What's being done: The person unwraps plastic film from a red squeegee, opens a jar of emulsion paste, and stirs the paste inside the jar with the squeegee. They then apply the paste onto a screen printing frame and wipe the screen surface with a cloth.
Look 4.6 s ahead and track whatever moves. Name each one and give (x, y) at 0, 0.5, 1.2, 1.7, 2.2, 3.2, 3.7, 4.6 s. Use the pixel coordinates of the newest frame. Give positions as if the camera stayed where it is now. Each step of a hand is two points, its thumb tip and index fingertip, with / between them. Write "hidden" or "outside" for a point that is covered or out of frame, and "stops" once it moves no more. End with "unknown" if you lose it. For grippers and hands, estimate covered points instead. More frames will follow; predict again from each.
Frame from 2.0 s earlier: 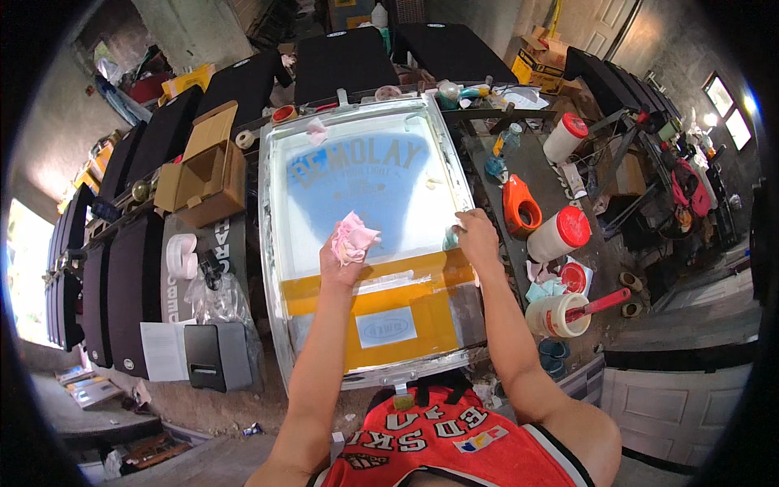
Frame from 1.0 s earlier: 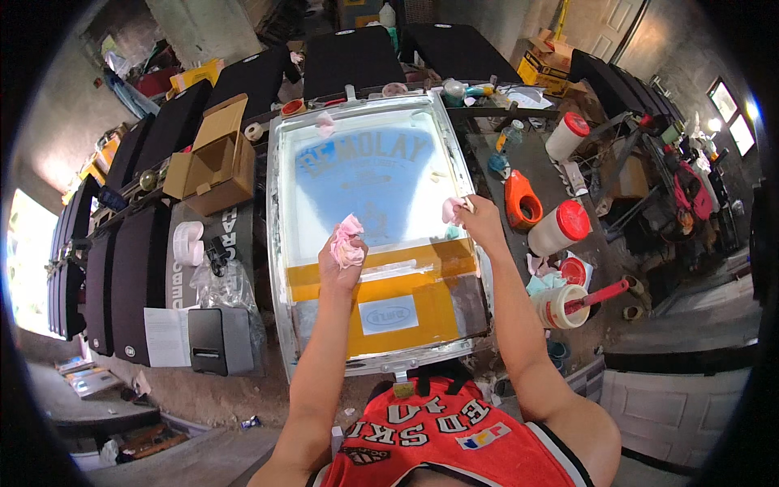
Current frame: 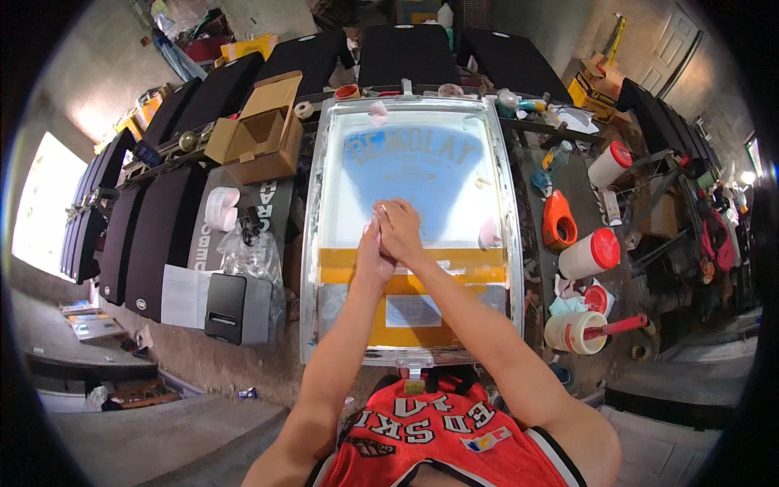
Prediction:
bunch of pink cloth scraps: (381, 226) (367, 199) (346, 204) (348, 197) (342, 203) stops
small pink cloth scrap: hidden (383, 175) (376, 181) (378, 190) (368, 213) (372, 245) (412, 225) (421, 241)
small pink cloth scrap: hidden hidden hidden hidden hidden (360, 250) (381, 243) (364, 230)
left hand: (374, 216)/(385, 209) (354, 187)/(353, 184) (348, 197)/(343, 192) (351, 192)/(338, 175) (360, 212)/(362, 209) (359, 246)/(361, 251) (374, 238)/(371, 243) (379, 227)/(375, 227)
right hand: (380, 211)/(378, 206) (391, 171)/(378, 170) (386, 177)/(381, 176) (383, 184)/(383, 185) (372, 206)/(373, 206) (379, 237)/(377, 239) (420, 222)/(418, 224) (419, 234)/(414, 235)

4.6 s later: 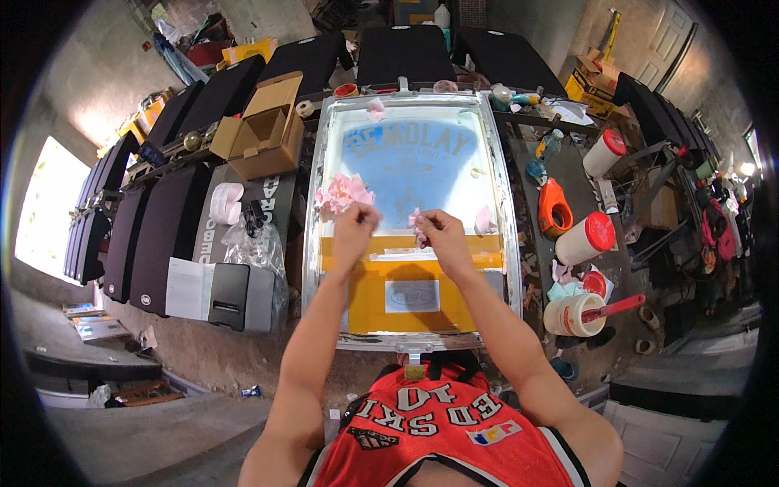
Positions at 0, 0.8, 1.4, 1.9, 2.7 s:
aluminum screen printing frame: (410, 207) (410, 207) (412, 211) (407, 228) (408, 254)
small pink cloth scrap: (417, 226) (454, 298) (514, 291) (529, 316) (522, 326)
small pink cloth scrap: (363, 218) (383, 290) (296, 285) (280, 313) (287, 320)
left hand: (377, 215)/(374, 215) (380, 290)/(381, 283) (292, 282)/(298, 285) (275, 310)/(285, 318) (280, 318)/(290, 325)
right hand: (416, 219)/(411, 221) (454, 286)/(453, 285) (519, 281)/(517, 283) (533, 306)/(532, 306) (525, 317)/(525, 318)

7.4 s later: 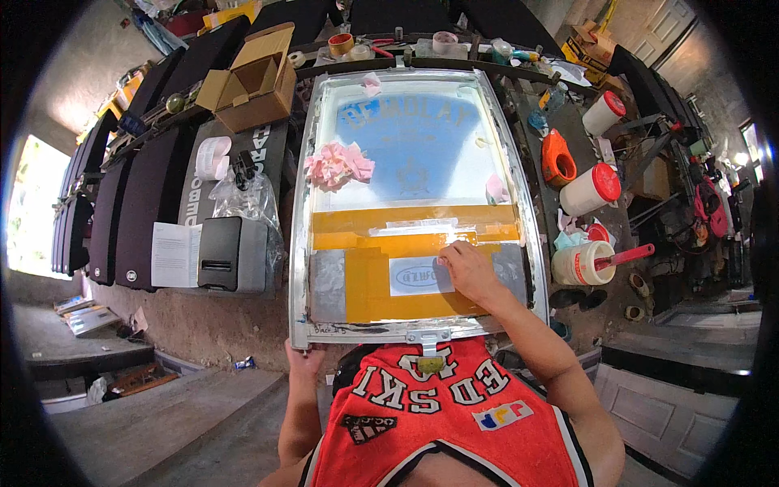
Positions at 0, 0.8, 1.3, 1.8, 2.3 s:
small pink cloth scrap: hidden (331, 306) (354, 307) (336, 308) (345, 359)
right hand: (443, 263)/(445, 258) (438, 257)/(430, 249) (442, 285)/(422, 270) (458, 256)/(454, 240) (414, 288)/(405, 279)

